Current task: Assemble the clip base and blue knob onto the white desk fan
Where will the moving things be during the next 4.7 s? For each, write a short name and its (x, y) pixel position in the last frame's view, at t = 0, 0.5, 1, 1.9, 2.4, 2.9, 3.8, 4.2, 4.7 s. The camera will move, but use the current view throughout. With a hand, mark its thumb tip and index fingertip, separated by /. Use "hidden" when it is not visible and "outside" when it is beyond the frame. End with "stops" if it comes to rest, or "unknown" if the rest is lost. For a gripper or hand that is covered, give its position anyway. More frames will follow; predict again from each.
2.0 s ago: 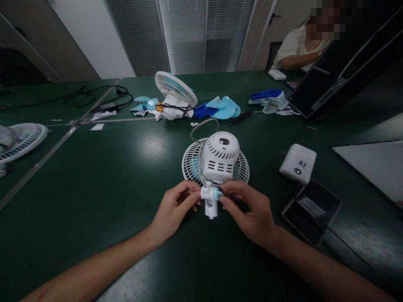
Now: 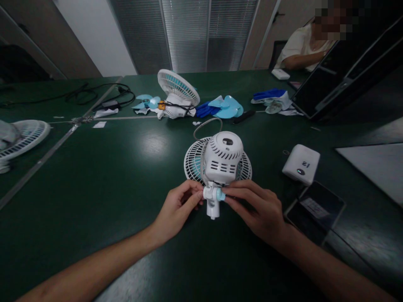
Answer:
right hand: (229, 199)/(224, 193) (227, 198)/(227, 199) (234, 200)/(222, 197) (231, 197)/(222, 191) (230, 199)/(223, 191) (227, 200)/(223, 192) (227, 198)/(225, 196) (226, 201)/(225, 200) (227, 209)/(223, 206)

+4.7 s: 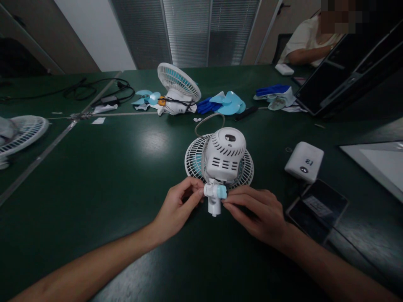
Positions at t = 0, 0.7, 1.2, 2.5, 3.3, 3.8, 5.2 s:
right hand: (229, 207)/(224, 204) (231, 199)/(225, 191) (228, 195)/(228, 193) (234, 194)/(224, 188) (237, 203)/(226, 199) (237, 193)/(223, 187) (237, 195)/(228, 193)

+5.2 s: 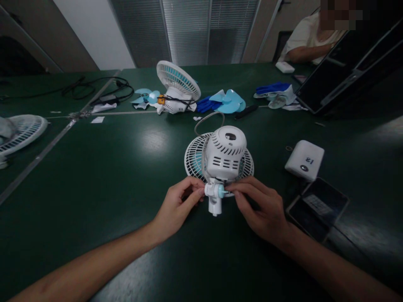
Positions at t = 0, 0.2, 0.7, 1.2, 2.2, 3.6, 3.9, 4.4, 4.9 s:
right hand: (237, 193)/(228, 191) (238, 199)/(228, 198) (237, 192)/(225, 187) (238, 202)/(227, 199) (239, 200)/(227, 197) (240, 193)/(229, 191) (241, 200)/(229, 197) (240, 193)/(230, 192) (241, 197)/(227, 189)

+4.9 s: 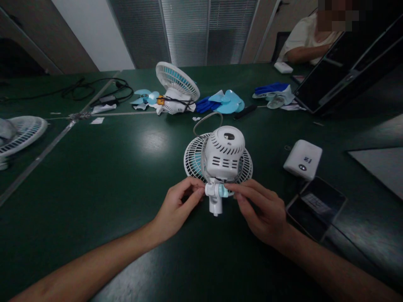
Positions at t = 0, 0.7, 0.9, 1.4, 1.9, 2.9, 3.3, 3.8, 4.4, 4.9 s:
right hand: (240, 196)/(227, 188) (239, 200)/(226, 194) (239, 194)/(227, 187) (240, 202)/(226, 197) (238, 194)/(228, 192) (237, 196)/(228, 195) (239, 194)/(226, 187) (239, 199)/(225, 190) (239, 199)/(226, 190) (239, 200)/(225, 194)

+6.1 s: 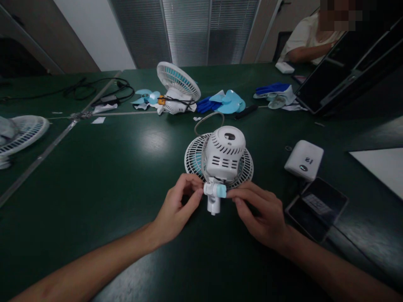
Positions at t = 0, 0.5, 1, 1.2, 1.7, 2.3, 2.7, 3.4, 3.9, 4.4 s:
white desk fan head: (222, 156) (222, 157) (216, 156) (194, 146) (112, 122) (98, 120) (99, 121) (102, 120) (150, 126) (217, 160)
white plastic clip base connector: (213, 198) (212, 199) (175, 168) (155, 152) (80, 139) (68, 138) (82, 139) (100, 153) (141, 159) hidden
small light blue knob: (221, 191) (219, 190) (181, 165) (160, 149) (85, 135) (73, 132) (84, 130) (112, 151) hidden hidden
left hand: (203, 192)/(205, 186) (220, 211)/(222, 180) (189, 170)/(192, 160) (167, 153)/(169, 142) (99, 138)/(89, 127) (83, 137)/(61, 131) (95, 137)/(79, 125) (95, 137)/(91, 137) (144, 143)/(143, 140) (201, 185)/(203, 182)
right hand: (238, 200)/(226, 196) (235, 195)/(225, 192) (232, 197)/(219, 190) (233, 196)/(220, 190) (233, 196)/(221, 191) (234, 190)/(224, 186) (234, 190)/(223, 186) (232, 190)/(222, 187) stops

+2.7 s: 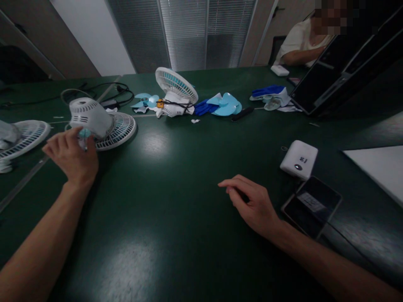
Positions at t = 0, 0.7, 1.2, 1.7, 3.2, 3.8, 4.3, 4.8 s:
white desk fan head: (100, 124) (102, 124) (149, 128) (213, 160) stops
white plastic clip base connector: (82, 142) (101, 156) (140, 161) hidden (206, 216) (180, 197) (194, 204) (199, 194)
small light blue knob: (85, 133) (112, 153) hidden hidden hidden (237, 198) (238, 199) (225, 199)
left hand: (95, 140)/(80, 128) (95, 140)/(91, 140) (143, 145)/(142, 143) (198, 185)/(200, 182) (212, 236)/(210, 211) (183, 199)/(179, 182) (197, 205)/(194, 194) (199, 194)/(195, 186)
right hand: (230, 189)/(220, 185) (228, 189)/(218, 187) (227, 188)/(217, 187) (228, 190)/(219, 190) (219, 258)/(207, 255) (234, 205)/(231, 196) (232, 203)/(230, 194) (227, 204)/(223, 198)

